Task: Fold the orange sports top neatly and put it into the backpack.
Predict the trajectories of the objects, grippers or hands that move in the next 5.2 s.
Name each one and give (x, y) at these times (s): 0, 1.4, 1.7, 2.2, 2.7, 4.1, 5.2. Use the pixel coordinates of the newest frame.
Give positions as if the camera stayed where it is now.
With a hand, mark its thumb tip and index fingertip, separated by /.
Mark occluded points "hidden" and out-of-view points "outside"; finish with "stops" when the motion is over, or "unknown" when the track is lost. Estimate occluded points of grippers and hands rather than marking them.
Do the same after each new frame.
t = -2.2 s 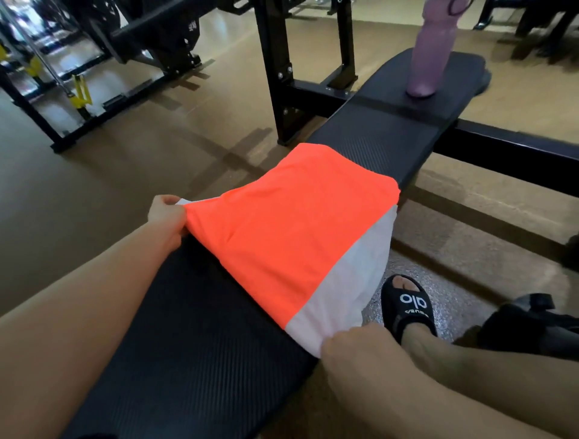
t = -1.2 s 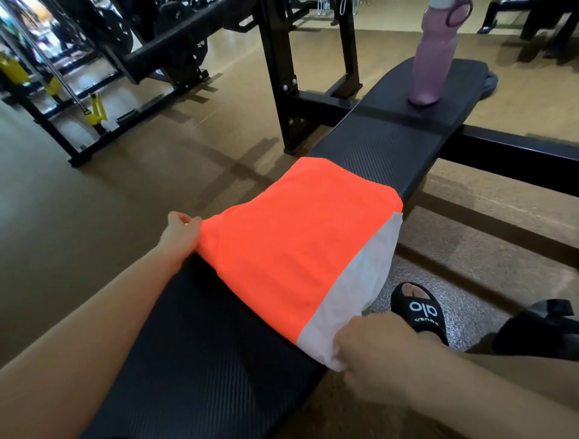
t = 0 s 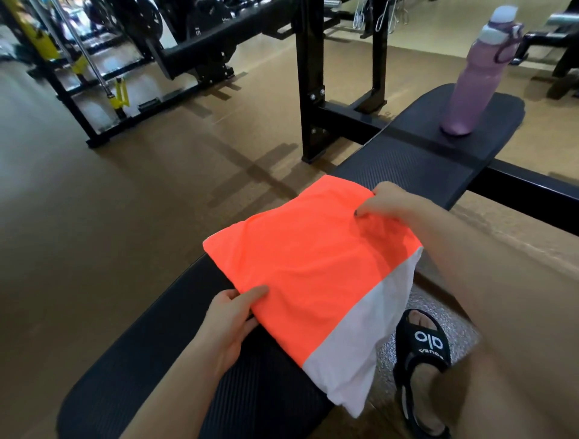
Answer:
orange and white sports top: (317, 276) (262, 338) (265, 342) (266, 339) (267, 330) (251, 339) (319, 306)
left hand: (267, 287)/(262, 291) (203, 408)/(194, 401) (182, 389)/(180, 392) (180, 344)/(174, 347) (172, 330)/(164, 324) (180, 369)/(173, 360) (303, 272)/(294, 255)
right hand: (355, 215)/(371, 208) (373, 321)/(362, 270) (336, 284)/(355, 252) (334, 278)/(341, 257) (334, 258)/(325, 242) (255, 348)/(249, 303) (340, 267)/(346, 269)

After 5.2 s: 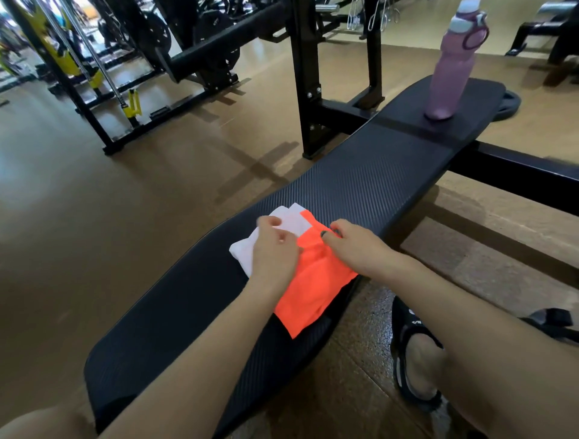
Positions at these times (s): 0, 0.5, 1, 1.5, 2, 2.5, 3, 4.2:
orange and white sports top: (306, 267) (294, 277) (322, 285) (454, 289) outside outside outside outside
gray and black backpack: (554, 324) (554, 324) (554, 324) (554, 324) (554, 324) (554, 324) (554, 324) outside
left hand: (290, 237)/(283, 222) (286, 285)/(267, 283) (307, 276)/(293, 238) (432, 265)/(410, 201) outside outside outside outside
right hand: (323, 231)/(331, 237) (326, 272)/(338, 262) (349, 302)/(340, 299) (527, 311)/(521, 343) outside outside outside outside

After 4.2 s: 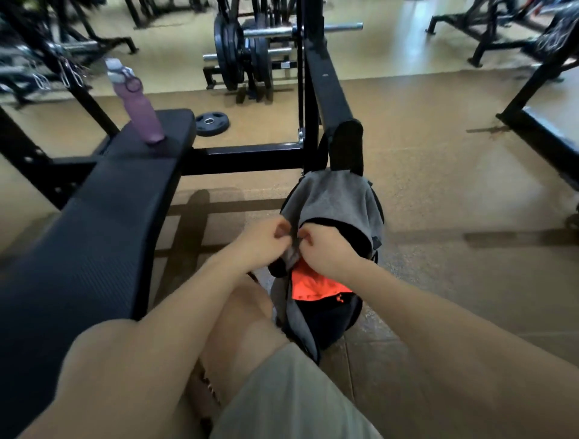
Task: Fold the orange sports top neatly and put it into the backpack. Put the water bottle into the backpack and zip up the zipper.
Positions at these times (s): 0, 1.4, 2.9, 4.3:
purple water bottle: (138, 107) (138, 107) (199, 150) (408, 219)
gray and black backpack: (330, 244) (326, 222) stops
left hand: (287, 237)/(290, 230) (172, 185)/(162, 173) (210, 172)/(180, 140) (430, 231)/(428, 197)
right hand: (307, 240)/(301, 240) (170, 160)/(189, 143) (176, 212)/(202, 186) (393, 265)/(391, 237)

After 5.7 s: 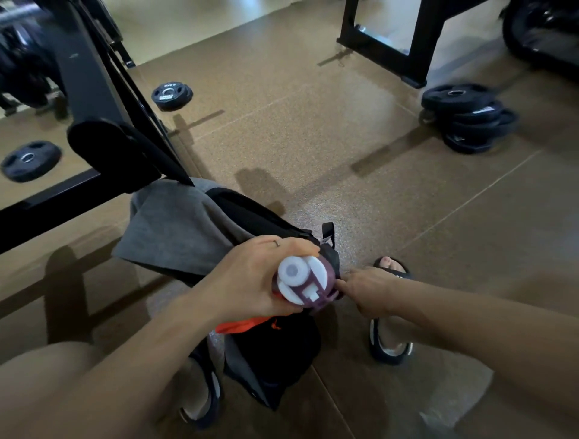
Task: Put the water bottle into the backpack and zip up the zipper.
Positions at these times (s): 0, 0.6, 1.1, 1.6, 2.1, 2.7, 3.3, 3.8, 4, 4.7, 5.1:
purple water bottle: (306, 281) (358, 365) (354, 319) (378, 328) (358, 292) (347, 276) (326, 271) stops
gray and black backpack: (222, 258) (230, 272) (230, 266) (219, 266) (238, 276) (232, 267) (224, 269) (227, 260) (227, 263) (219, 276) (226, 267)
left hand: (309, 303)/(318, 252) (319, 346)/(324, 294) (316, 313)/(320, 263) (324, 311)/(329, 270) (329, 297)/(324, 264) (309, 303)/(319, 286) (302, 309)/(307, 307) (307, 295)/(305, 299) (313, 289)/(301, 295) (295, 296)/(277, 310) (299, 283)/(282, 301)
right hand: (357, 295)/(336, 282) (354, 314)/(342, 302) (346, 309)/(342, 298) (343, 297)/(345, 295) (347, 296)/(346, 297) (339, 284)/(340, 286) (326, 291)/(331, 292) (328, 284)/(327, 279) (324, 293)/(322, 276) (308, 341)/(306, 323) (288, 323)/(275, 317)

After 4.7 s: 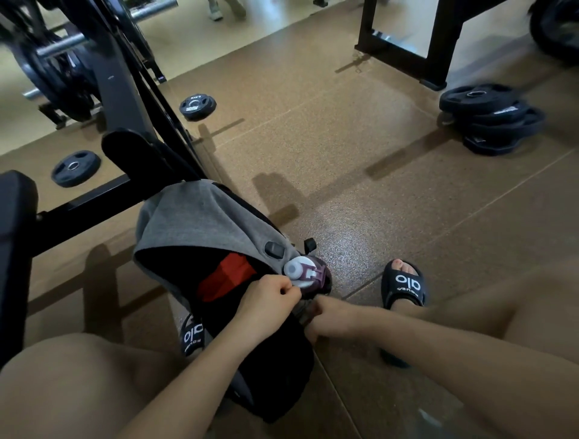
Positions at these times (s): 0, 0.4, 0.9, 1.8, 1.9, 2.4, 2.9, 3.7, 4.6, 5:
gray and black backpack: (226, 267) (233, 259) (220, 262) (223, 264) (233, 266) (213, 256) (199, 270) (192, 256) (178, 259) (182, 255)
left hand: (296, 289)/(279, 301) (300, 277)/(284, 293) (278, 296)/(273, 290) (272, 285)/(254, 293) (255, 267)/(233, 277) (225, 256)/(202, 273) (149, 259)/(124, 281) (138, 291)/(128, 306) (124, 305)/(120, 327) (133, 310)/(127, 330)
right hand: (309, 333)/(308, 317) (290, 314)/(278, 308) (296, 321)/(279, 302) (293, 283)/(290, 278) (299, 274)/(296, 270) (240, 278)/(248, 259) (230, 252)/(241, 251) (162, 269)/(157, 265) (146, 262)/(142, 263) (154, 284)/(146, 280)

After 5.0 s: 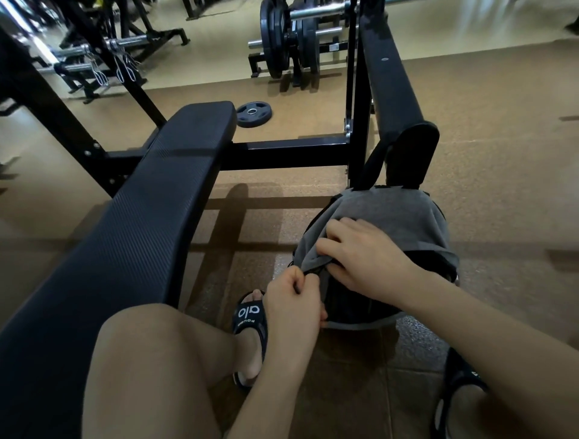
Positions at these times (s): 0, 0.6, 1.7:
gray and black backpack: (375, 256) (390, 258) (384, 260)
left hand: (312, 279)/(308, 296) (320, 259)/(322, 282) (305, 314)/(299, 317)
right hand: (330, 264)/(325, 256) (321, 247)/(326, 249) (329, 258)/(336, 257)

